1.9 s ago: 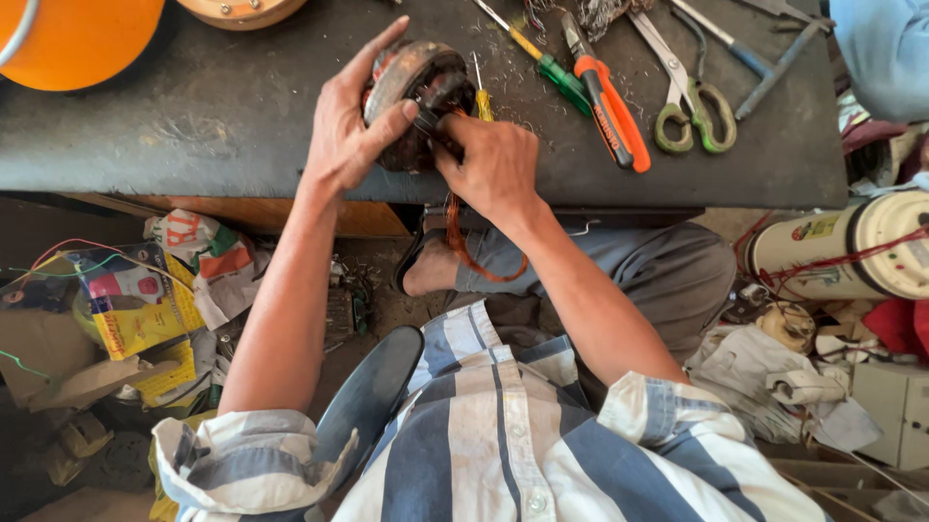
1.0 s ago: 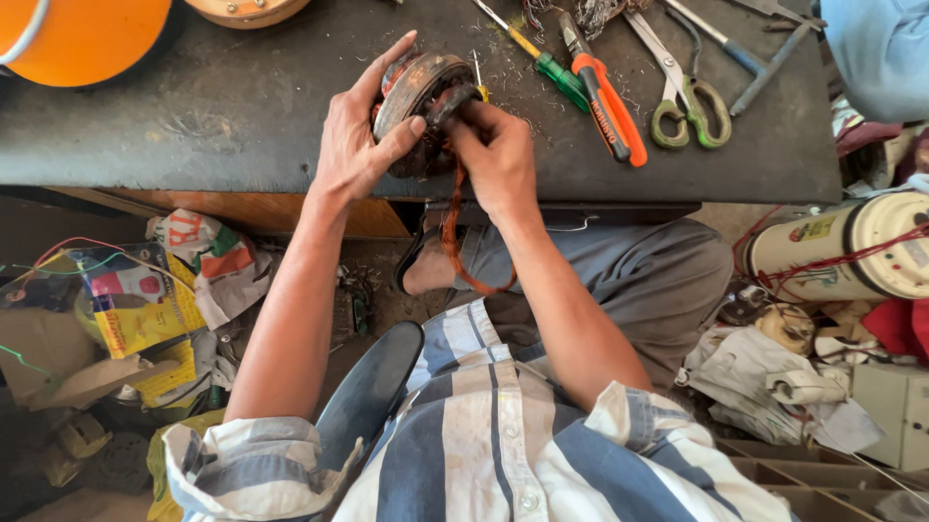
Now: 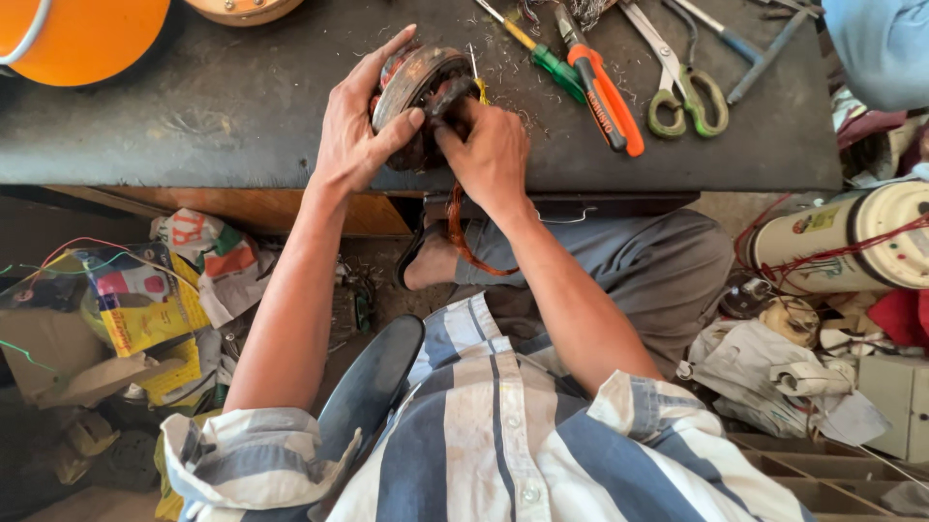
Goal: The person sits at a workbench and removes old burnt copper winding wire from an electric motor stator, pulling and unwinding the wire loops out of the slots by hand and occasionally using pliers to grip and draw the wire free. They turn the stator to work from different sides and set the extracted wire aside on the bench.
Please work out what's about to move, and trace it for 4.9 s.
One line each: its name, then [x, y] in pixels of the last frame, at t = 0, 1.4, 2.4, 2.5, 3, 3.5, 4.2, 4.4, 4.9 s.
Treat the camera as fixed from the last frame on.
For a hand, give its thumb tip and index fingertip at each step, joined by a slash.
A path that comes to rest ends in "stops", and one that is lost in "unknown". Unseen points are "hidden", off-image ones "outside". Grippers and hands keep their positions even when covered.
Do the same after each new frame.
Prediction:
copper wire coil loop: [464, 251] [470, 261] [512, 282] [519, 287] [508, 292] [492, 299] [490, 310] [460, 360] [472, 331]
small dark metal blade tool: hidden hidden [563, 203] [579, 212] hidden hidden hidden hidden hidden
left hand: [419, 118]/[407, 26] [420, 113]/[410, 24] [429, 107]/[401, 25] [433, 88]/[401, 24] [429, 83]/[401, 3] [441, 91]/[402, 7] [435, 86]/outside [437, 89]/outside [436, 93]/[409, 5]
right hand: [444, 127]/[447, 120] [438, 116]/[431, 110] [559, 167]/[557, 117] [588, 182]/[584, 141] [565, 229]/[571, 199] [471, 148]/[481, 141] [476, 157]/[485, 150] [480, 159]/[477, 184] [490, 195]/[504, 144]

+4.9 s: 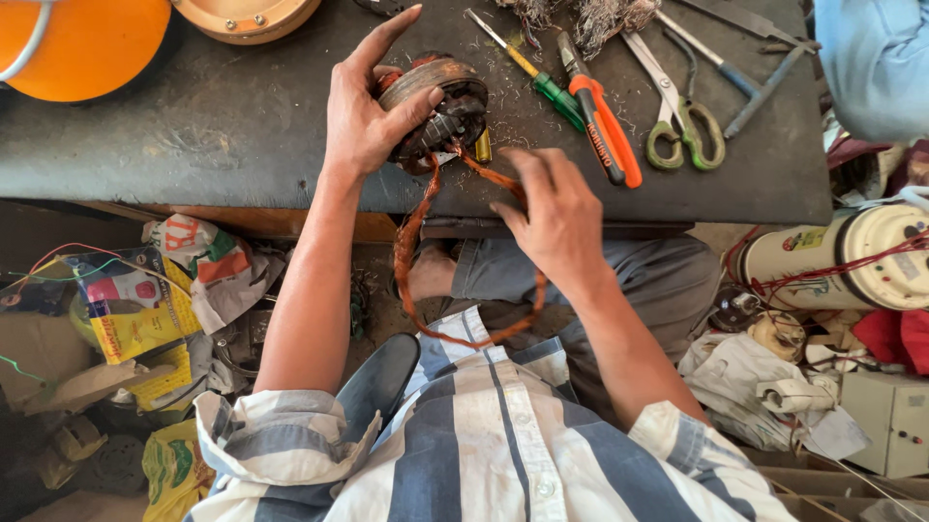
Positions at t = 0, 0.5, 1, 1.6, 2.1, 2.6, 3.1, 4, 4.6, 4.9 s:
copper wire coil loop: [472, 342] [459, 354] [457, 324] [479, 307] [462, 330] [462, 331] [459, 330] [466, 330] [462, 326] [458, 326]
small dark metal blade tool: hidden [483, 217] [507, 233] [504, 224] [498, 252] hidden hidden [485, 254] [496, 256] [495, 257]
left hand: [442, 100]/[416, 7] [429, 96]/outside [416, 75]/[383, 5] [414, 167]/[367, 124] [483, 189]/[501, 179] [492, 193]/[506, 190] [493, 193]/[508, 188] [423, 186]/[379, 178] [397, 157]/[386, 175] [404, 163]/[413, 182]
right hand: [494, 204]/[510, 153] [501, 200]/[486, 224] [510, 198]/[489, 214] [504, 213]/[504, 194] [498, 219]/[482, 243] [497, 253]/[513, 213] [512, 235]/[494, 255] [487, 232]/[481, 239] [501, 224]/[483, 209] [495, 229]/[474, 219]

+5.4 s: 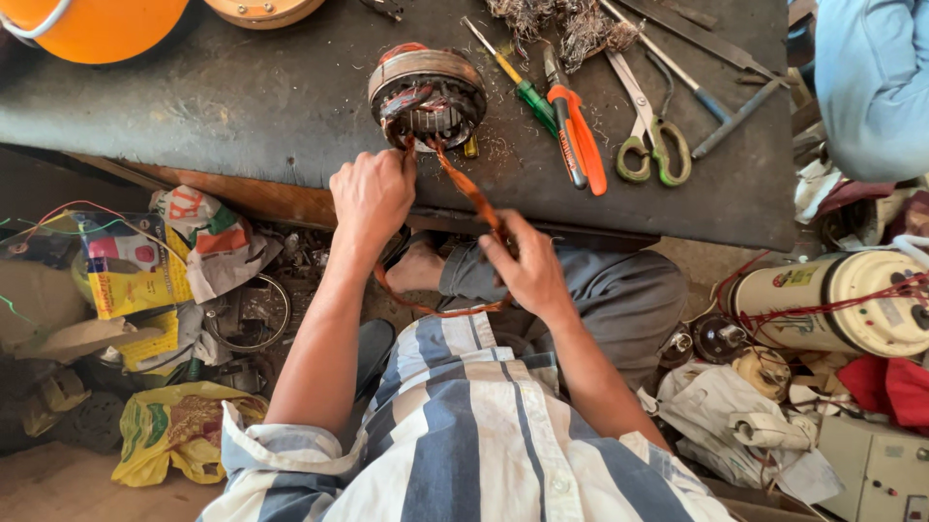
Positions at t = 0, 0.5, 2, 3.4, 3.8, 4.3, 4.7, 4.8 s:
copper wire coil loop: [447, 312] [455, 321] [479, 295] [487, 294] [486, 300] [493, 305] stops
left hand: [411, 156]/[396, 172] [419, 153]/[398, 177] [533, 206]/[572, 170] [530, 218]/[565, 169] [529, 215]/[567, 164] [531, 221]/[568, 176] [528, 213]/[562, 172] [527, 213]/[560, 170]
right hand: [479, 238]/[486, 211] [503, 214]/[504, 207] [533, 220]/[529, 217] [541, 201]/[547, 196] [526, 219]/[539, 206] [533, 217]/[534, 211] [552, 203]/[543, 224] [552, 201]/[540, 223]

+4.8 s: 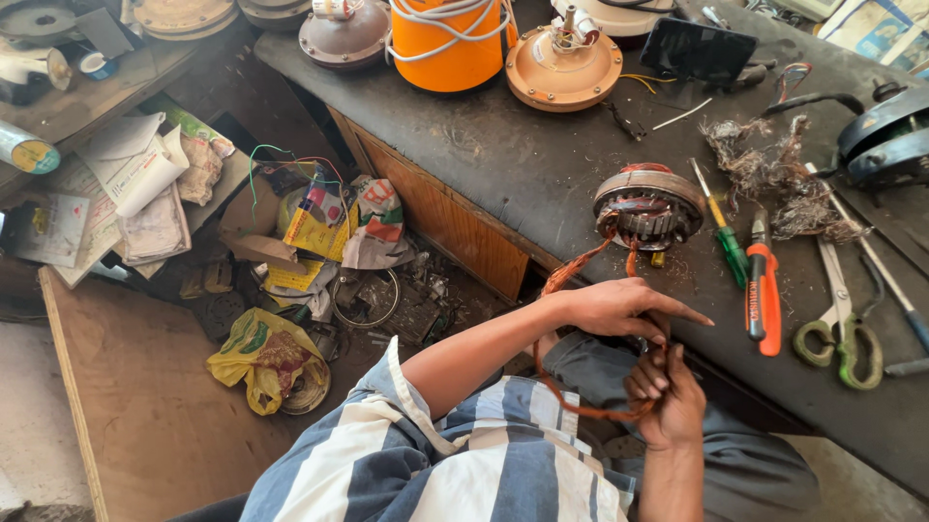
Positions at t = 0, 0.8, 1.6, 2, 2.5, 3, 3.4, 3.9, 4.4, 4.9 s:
round motor stator: [649, 207] [649, 207] [649, 207] [649, 207] [649, 207] [645, 218] [634, 214] [639, 219] [625, 217] [654, 220]
copper wire coil loop: [584, 410] [590, 406] [573, 416] [589, 396] [568, 408] [571, 397] [582, 405] [594, 403] [596, 382] [604, 390]
small yellow-handled screwdriver: [658, 258] [658, 258] [658, 258] [658, 258] [658, 258] [658, 258] [658, 258] [680, 268] [628, 319] [730, 310]
small dark metal blade tool: hidden [644, 345] [643, 361] [642, 368] [634, 386] [676, 394] [693, 327] hidden hidden hidden
left hand: [659, 344]/[714, 322] [666, 340]/[714, 313] [645, 346]/[699, 320] [658, 330]/[725, 279] [461, 142]/[444, 89] [636, 226]/[650, 150] [601, 207]/[620, 155] [608, 214]/[628, 167] [603, 221]/[616, 174] [655, 213]/[659, 172]
right hand: [685, 347]/[662, 360] [667, 345]/[678, 343] [660, 358]/[646, 358] [668, 361]/[654, 365] [650, 363]/[635, 374] [687, 384]/[679, 382] [677, 316]/[692, 308] [673, 287]/[701, 258] [619, 332]/[633, 322] [734, 330]/[743, 327]

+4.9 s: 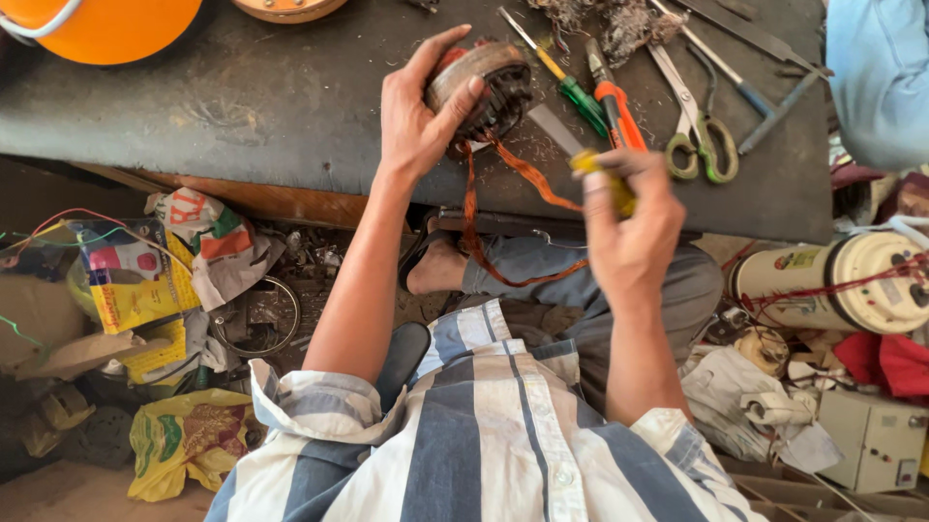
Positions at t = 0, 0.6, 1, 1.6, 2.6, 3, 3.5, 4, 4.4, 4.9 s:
round motor stator: [480, 93] [472, 83] [466, 87] [458, 114] [459, 118] [461, 118] [468, 123] stops
copper wire coil loop: [515, 283] [481, 292] [460, 222] [285, 77] [264, 91] stops
small yellow-handled screwdriver: [588, 164] [557, 85] [541, 86] [511, 200] [483, 182] [490, 189] [488, 185] [488, 184] [494, 208] [487, 194]
left hand: [480, 81]/[462, 27] [476, 60]/[479, 5] [472, 72]/outside [453, 120]/[497, 27] [452, 127]/[502, 40] [456, 127]/[503, 41] [467, 127]/[511, 43] [470, 128]/[511, 40] [471, 130]/[515, 38] [464, 134]/[502, 38]
right hand: [597, 170]/[604, 163] [530, 97]/[550, 43] [492, 97]/[516, 58] [496, 205]/[489, 167] [493, 203]/[483, 178] [487, 202]/[468, 162] [500, 218]/[487, 183] [504, 219]/[484, 181] [492, 229]/[478, 179] [501, 231]/[488, 195]

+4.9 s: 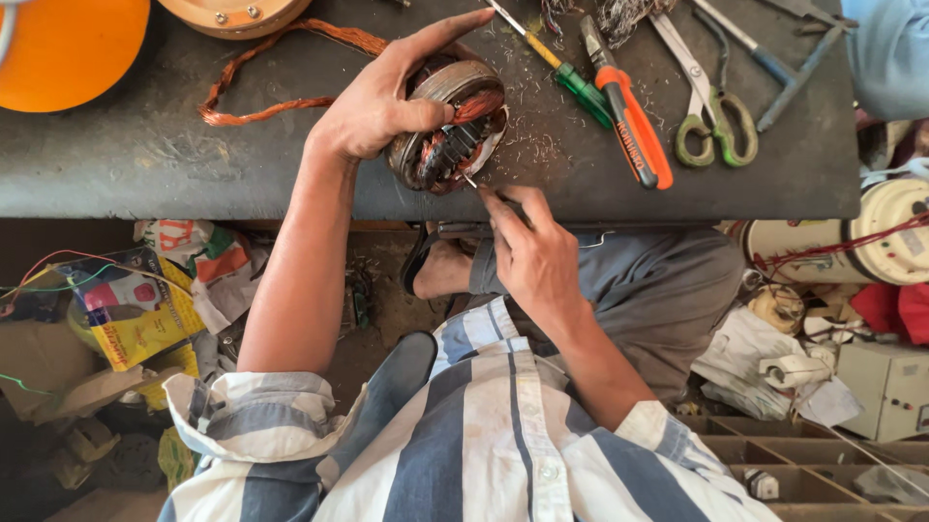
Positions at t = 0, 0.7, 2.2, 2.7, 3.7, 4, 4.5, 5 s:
round motor stator: [450, 125] [454, 127] [442, 138] [462, 150] [459, 146] [459, 146] [454, 143] [451, 139]
copper wire coil loop: [218, 116] [218, 116] [219, 128] [230, 127] [230, 127] [230, 127] [230, 127] [308, 110]
small yellow-handled screwdriver: [480, 190] [499, 199] [510, 197] [502, 186] [512, 186] [559, 183] hidden hidden
left hand: [449, 129]/[481, 15] [452, 134]/[484, 19] [428, 148]/[436, 15] [449, 180]/[481, 36] [448, 175]/[482, 32] [451, 170]/[482, 30] [411, 92]/outside outside
right hand: [498, 225]/[482, 190] [496, 219]/[475, 180] [528, 226]/[521, 196] [499, 212]/[492, 193] [508, 215]/[497, 193] [548, 192]/[547, 160] [496, 125]/[494, 53] [478, 130]/[471, 74]

